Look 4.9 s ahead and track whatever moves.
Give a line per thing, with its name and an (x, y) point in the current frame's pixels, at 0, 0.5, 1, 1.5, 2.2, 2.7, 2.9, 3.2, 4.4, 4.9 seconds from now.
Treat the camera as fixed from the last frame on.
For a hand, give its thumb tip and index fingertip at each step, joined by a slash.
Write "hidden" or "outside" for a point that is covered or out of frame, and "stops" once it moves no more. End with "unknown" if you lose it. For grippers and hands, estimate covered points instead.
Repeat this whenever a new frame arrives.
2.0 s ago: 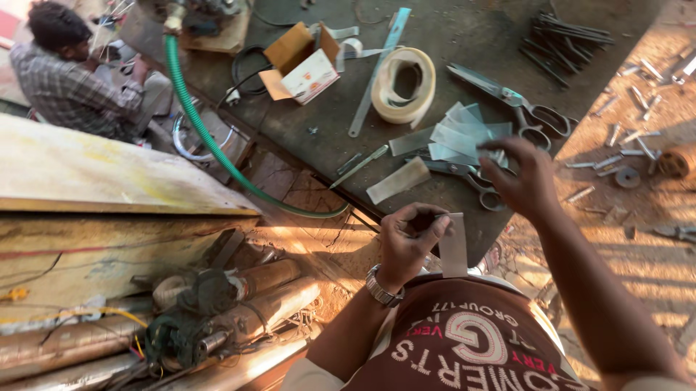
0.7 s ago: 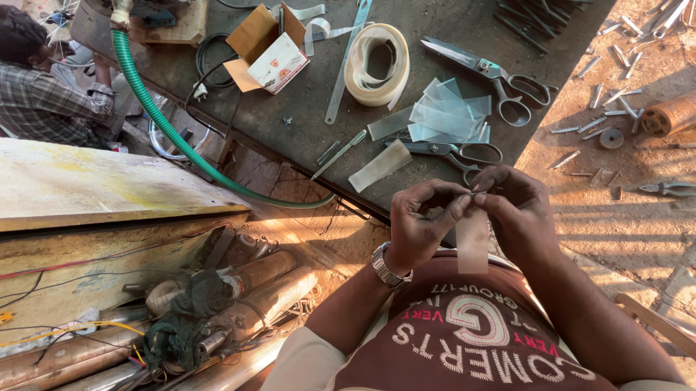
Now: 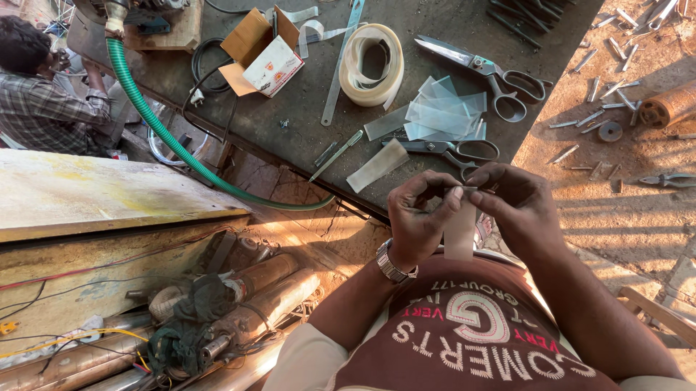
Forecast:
translucent plastic strip: (460, 226) (466, 229) (467, 227) (476, 226) (475, 241) (467, 219) (463, 229) (462, 219) hidden (456, 223)
right hand: (474, 200)/(474, 186) (479, 190)/(473, 189) (471, 191)/(468, 183) (484, 188)/(482, 192) (474, 199)/(472, 192) (475, 198)/(476, 192) (474, 198)/(475, 191) (473, 199)/(474, 193) (477, 188)/(490, 181) (481, 193)/(477, 177)

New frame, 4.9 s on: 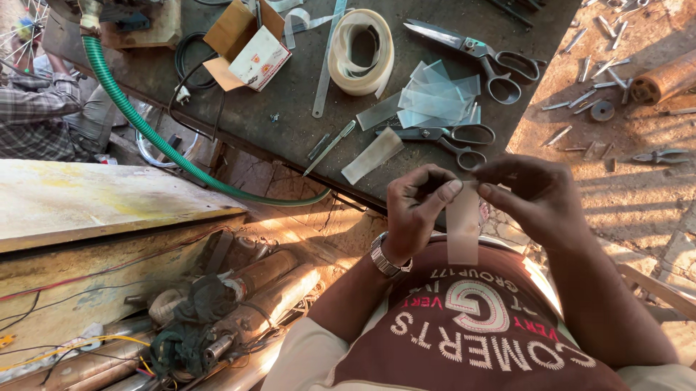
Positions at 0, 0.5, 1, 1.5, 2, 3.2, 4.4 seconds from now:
translucent plastic strip: (462, 223) (473, 198) (471, 209) (469, 215) (480, 221) (497, 211) (487, 226)
left hand: (454, 185)/(456, 187) (468, 185)/(472, 178) (467, 177)/(466, 164) (469, 179)/(470, 169) (461, 176)/(473, 172) (454, 177)/(457, 172) (468, 186)/(476, 188)
right hand: (487, 191)/(483, 176) (500, 157)/(498, 160) (495, 169)/(493, 169) (482, 181)/(483, 174) (492, 177)/(491, 172) (512, 176)/(514, 170) (498, 199)/(494, 178)

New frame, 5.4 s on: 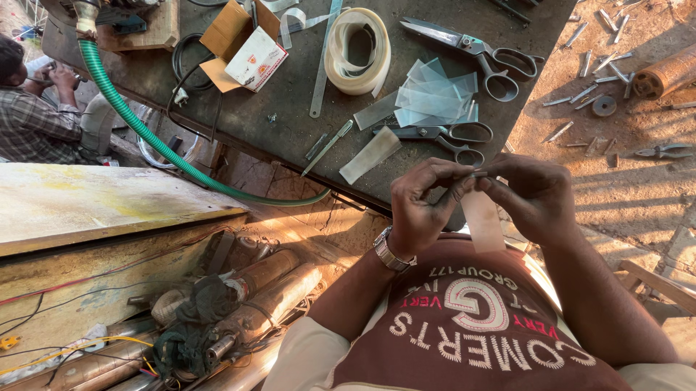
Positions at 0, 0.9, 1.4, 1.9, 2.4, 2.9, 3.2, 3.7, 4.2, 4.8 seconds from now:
translucent plastic strip: (482, 217) (489, 226) (485, 215) (485, 219) (476, 217) (478, 217) (479, 223) (482, 221) (468, 215) (467, 221)
left hand: (471, 180)/(469, 167) (476, 192)/(474, 175) (476, 187)/(472, 181) (475, 191)/(474, 178) (468, 192)/(468, 181) (472, 192)/(472, 181) (473, 189)/(470, 182) (467, 184)/(468, 176) (472, 189)/(469, 178) (472, 193)/(471, 190)
right hand: (483, 185)/(478, 176) (487, 184)/(488, 173) (486, 187)/(487, 180) (484, 188)/(489, 182) (482, 191)/(483, 180) (485, 190)/(485, 183) (486, 188)/(487, 183) (489, 180)/(486, 174) (483, 189)/(483, 178) (522, 160)/(523, 155)

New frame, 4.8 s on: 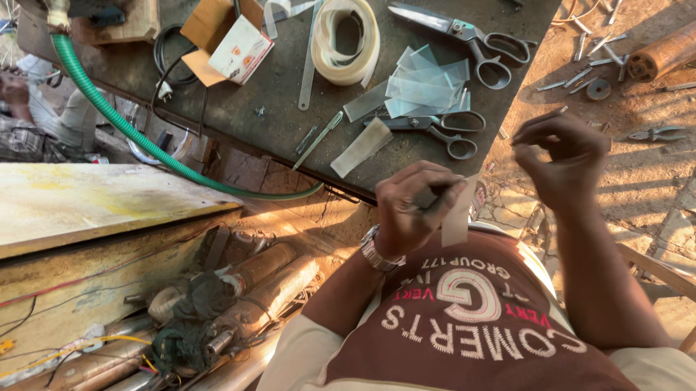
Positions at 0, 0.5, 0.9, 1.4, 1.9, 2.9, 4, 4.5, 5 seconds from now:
translucent plastic strip: (458, 212) (461, 211) (459, 200) (464, 184) (452, 193) (417, 70) stops
translucent plastic strip: (361, 148) (361, 148) (361, 148) (361, 148) (361, 148) (361, 148) (357, 150) (383, 175) (439, 192)
left hand: (461, 182)/(459, 179) (459, 177)/(459, 171) (451, 184)/(448, 171) (417, 151)/(416, 151) (452, 175)/(451, 166) (332, 159)/(334, 154) (343, 163)/(331, 127) (394, 160)/(393, 149) (439, 166)/(442, 155)
right hand: (512, 146)/(513, 141) (473, 175)/(471, 167) (462, 181)/(465, 173) (482, 162)/(479, 158) (464, 172)/(463, 164) (486, 54)/(493, 38) (381, 156)/(385, 145) (414, 163)/(409, 152) (457, 173)/(456, 155)

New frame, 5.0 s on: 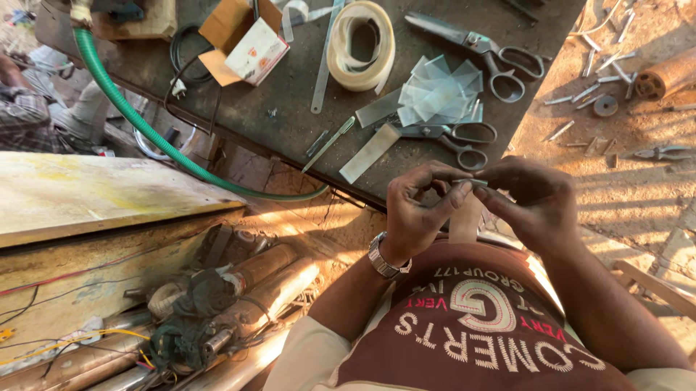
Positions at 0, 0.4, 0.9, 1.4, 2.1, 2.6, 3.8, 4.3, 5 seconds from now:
translucent plastic strip: (464, 214) (483, 210) (480, 210) (473, 210) (478, 225) (476, 227) (462, 217) (471, 216) (494, 217)
left hand: (465, 188)/(468, 177) (479, 185)/(478, 178) (477, 188)/(475, 179) (468, 185)/(468, 181) (469, 194)/(468, 182) (466, 194)/(467, 186) (456, 189)/(457, 183) (462, 193)/(467, 184) (433, 173)/(428, 171)
right hand: (480, 194)/(480, 177) (489, 188)/(490, 178) (488, 191)/(490, 177) (494, 184)/(483, 178) (488, 190)/(488, 185) (489, 191)/(487, 186) (485, 197)/(481, 183) (481, 194)/(480, 188) (487, 185)/(494, 184)

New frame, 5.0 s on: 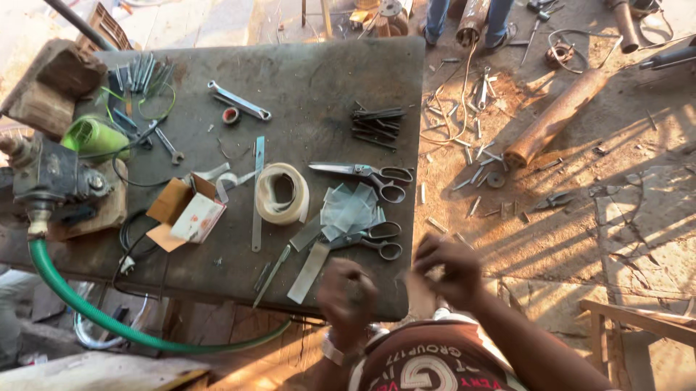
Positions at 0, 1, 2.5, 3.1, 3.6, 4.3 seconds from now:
translucent plastic strip: (421, 291) (403, 286) (476, 245) (500, 254) (501, 247) (481, 242)
left hand: (365, 271)/(361, 271) (403, 267)/(401, 259) (449, 225)/(449, 218) (490, 229)/(485, 223) (480, 220)/(479, 214) (468, 215)/(463, 210)
right hand: (413, 267)/(416, 264) (410, 268)/(412, 259) (491, 266)/(477, 226) (499, 231)/(499, 222) (492, 225)/(489, 212) (475, 216)/(471, 207)

